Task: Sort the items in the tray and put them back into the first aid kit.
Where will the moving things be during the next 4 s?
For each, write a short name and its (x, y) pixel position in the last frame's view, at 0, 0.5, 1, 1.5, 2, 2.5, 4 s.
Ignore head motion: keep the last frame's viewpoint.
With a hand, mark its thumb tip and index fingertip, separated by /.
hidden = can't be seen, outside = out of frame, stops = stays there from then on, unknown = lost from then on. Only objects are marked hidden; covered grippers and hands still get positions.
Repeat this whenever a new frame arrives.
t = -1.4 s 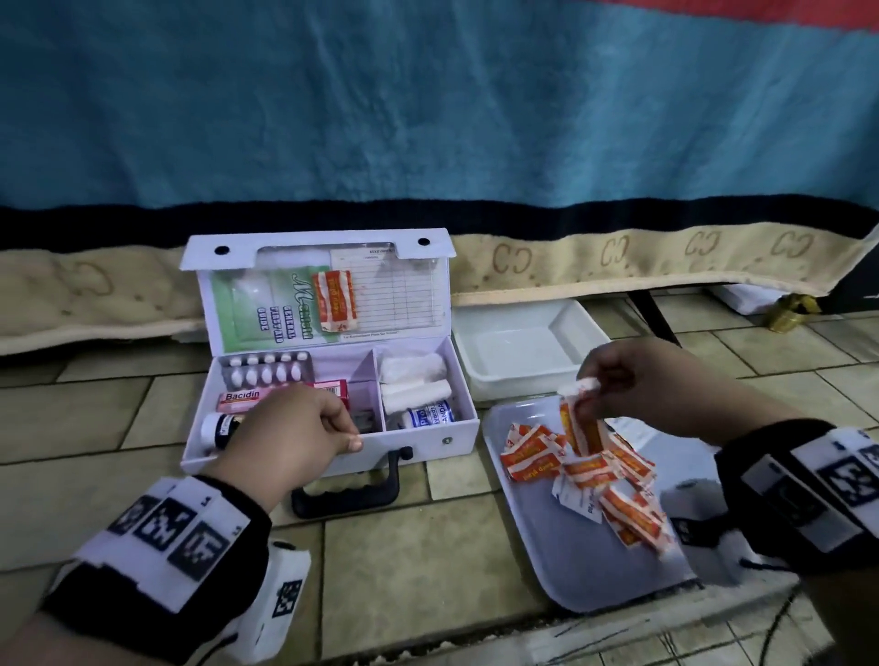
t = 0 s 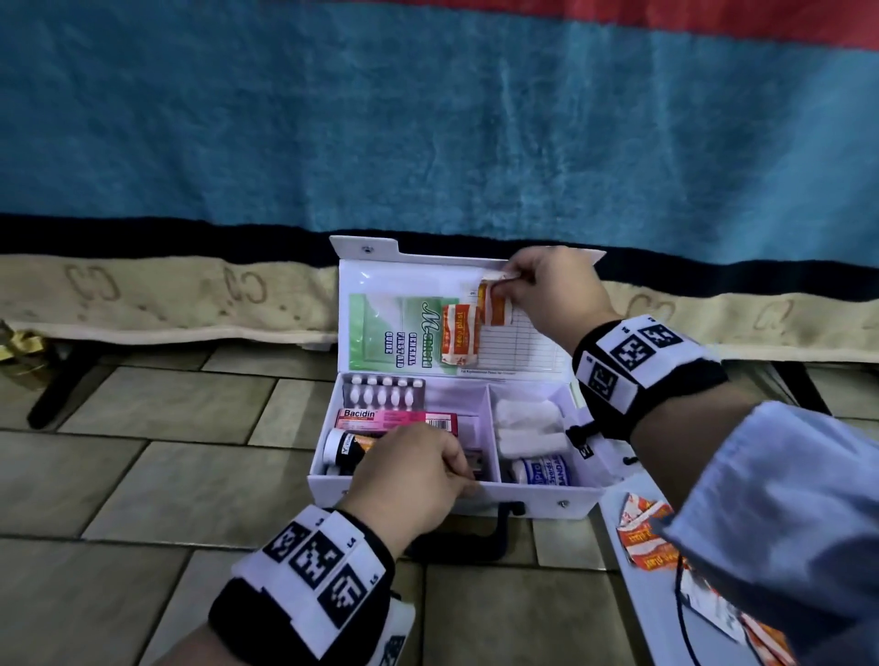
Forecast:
orange adhesive bandage packet: (494, 302) (489, 322) (491, 335) (492, 338) (491, 342) (496, 336) (496, 336)
orange adhesive bandage packet: outside outside outside outside outside outside (542, 393)
right hand: (495, 284)/(497, 280) (490, 278)/(502, 300) (475, 289)/(507, 320) (493, 319)/(494, 309) (496, 316)/(496, 312) (668, 408)/(661, 382) (535, 385)/(542, 398)

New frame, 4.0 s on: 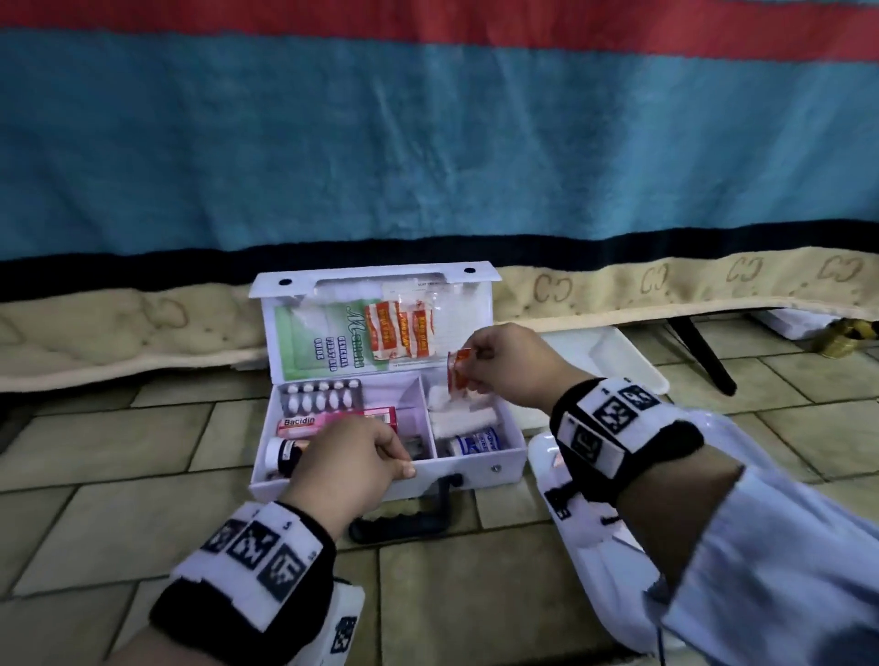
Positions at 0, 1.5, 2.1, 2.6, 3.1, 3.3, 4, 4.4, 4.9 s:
orange adhesive bandage packet: (460, 371) (446, 319) stops
orange adhesive bandage packet: (677, 552) (677, 552) (677, 552) (677, 552) (694, 550) (692, 551) (688, 486) (492, 383) (451, 265)
right hand: (458, 366)/(465, 377) (438, 290)/(443, 309) (443, 295)/(445, 304) (484, 293)/(475, 288) (689, 558)/(690, 535) (683, 561)/(673, 521) (663, 522)/(668, 506) (491, 397)/(501, 387) (458, 263)/(452, 264)

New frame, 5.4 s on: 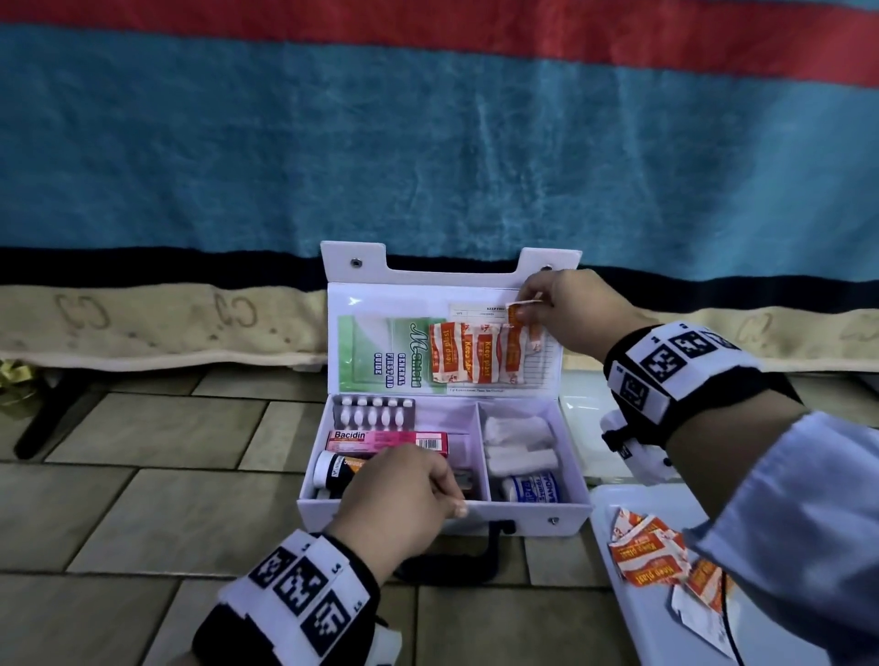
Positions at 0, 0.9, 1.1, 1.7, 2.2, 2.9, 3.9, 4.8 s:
orange adhesive bandage packet: (529, 325) (534, 364) (534, 365) (535, 347) stops
orange adhesive bandage packet: (754, 566) (754, 566) (754, 566) (754, 566) (752, 567) (749, 561) (491, 332) (466, 347)
right hand: (518, 307)/(517, 311) (527, 317)/(530, 330) (539, 320)/(529, 321) (806, 634)/(825, 636) (775, 596)/(790, 592) (772, 587)/(798, 579) (512, 330)/(512, 353) (470, 313)/(462, 314)

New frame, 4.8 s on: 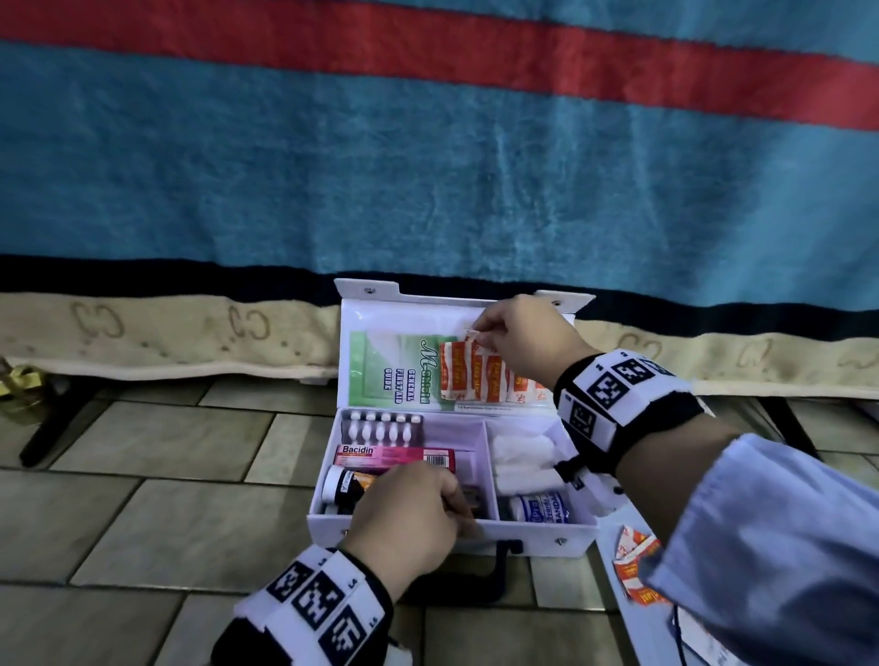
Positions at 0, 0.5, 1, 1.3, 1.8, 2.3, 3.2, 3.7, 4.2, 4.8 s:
orange adhesive bandage packet: (716, 605) (716, 605) (716, 605) (716, 605) (724, 614) (725, 618) (576, 441) (520, 320) (509, 339) (505, 361)
left hand: (474, 510)/(470, 523) (482, 517)/(468, 524) (479, 522)/(470, 529) (476, 528)/(473, 532) (475, 529)/(473, 534) (473, 527)/(471, 533) (480, 521)/(470, 531) stops
right hand: (480, 332)/(472, 332) (481, 336)/(465, 343) (617, 400)/(605, 391) (744, 595)/(731, 571) (742, 613)/(718, 583) (770, 600)/(746, 598) (604, 438)/(608, 440) (534, 318)/(537, 314) (525, 322)/(505, 327) (521, 332)/(490, 335)

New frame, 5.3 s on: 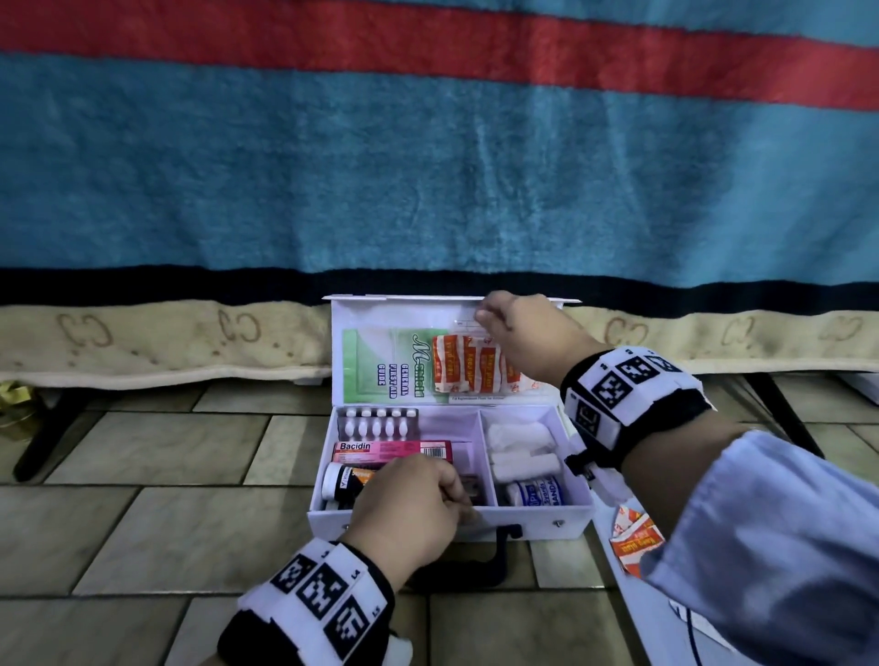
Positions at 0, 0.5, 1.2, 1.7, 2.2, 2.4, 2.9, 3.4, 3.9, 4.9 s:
orange adhesive bandage packet: (636, 542) (636, 542) (636, 542) (664, 543) (672, 536) (669, 538) (642, 489) (436, 362) (375, 325) (376, 326)
left hand: (479, 504)/(466, 515) (478, 506)/(468, 519) (532, 510)/(537, 515) (634, 561)/(634, 519) (648, 543)/(640, 516) (629, 519)/(642, 516) (650, 521)/(633, 501) (337, 404)/(363, 368) (303, 341)/(342, 266) (342, 355)/(343, 272)
right hand: (483, 316)/(480, 323) (508, 346)/(499, 330) (746, 638)/(718, 559) (751, 636)/(723, 557) (749, 637)/(722, 555) (747, 638)/(719, 555) (662, 506)/(667, 499) (454, 352)/(453, 363) (388, 307)/(380, 313) (379, 315)/(372, 315)

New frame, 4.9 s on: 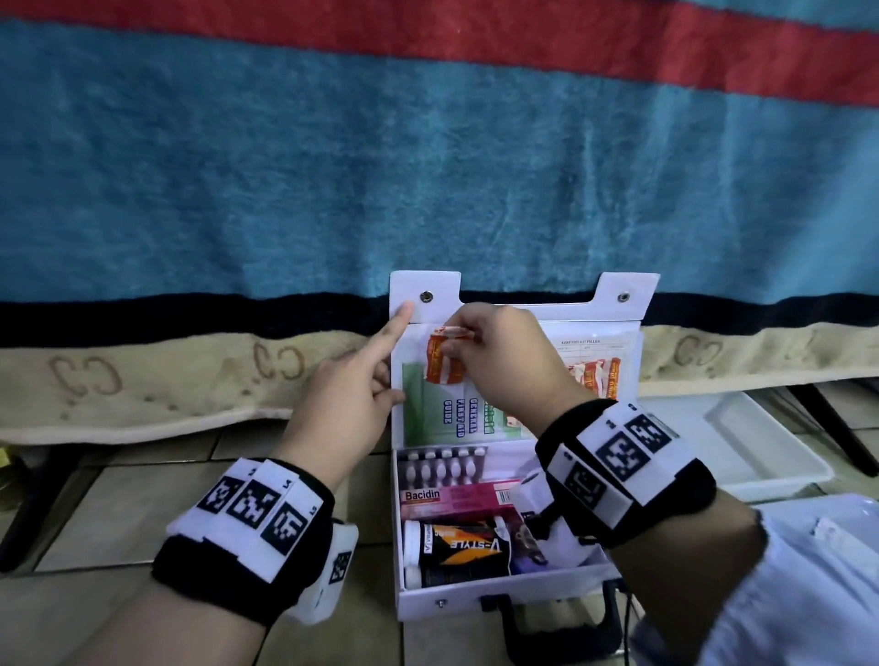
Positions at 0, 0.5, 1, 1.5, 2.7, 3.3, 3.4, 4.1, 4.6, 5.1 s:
orange adhesive bandage packet: (446, 357) (437, 373) (436, 381) (435, 396) (442, 397) stops
orange adhesive bandage packet: hidden hidden hidden hidden (765, 583) (769, 570) (770, 567) (520, 415) (492, 325) (493, 345)
left hand: (402, 389)/(412, 297) (395, 389)/(411, 297) (394, 390)/(409, 294) (387, 388)/(413, 296) (616, 572)/(638, 566) (606, 556)/(637, 566) (609, 562)/(639, 563) (477, 560)/(507, 582) (470, 559)/(501, 546) (488, 552)/(500, 557)
right hand: (448, 343)/(440, 344) (448, 363)/(418, 338) (443, 369)/(418, 321) (447, 367)/(428, 347) (796, 601)/(785, 560) (815, 573)/(791, 566) (816, 569)/(790, 565) (535, 422)/(543, 420) (500, 324)/(494, 328) (505, 335)/(498, 339)

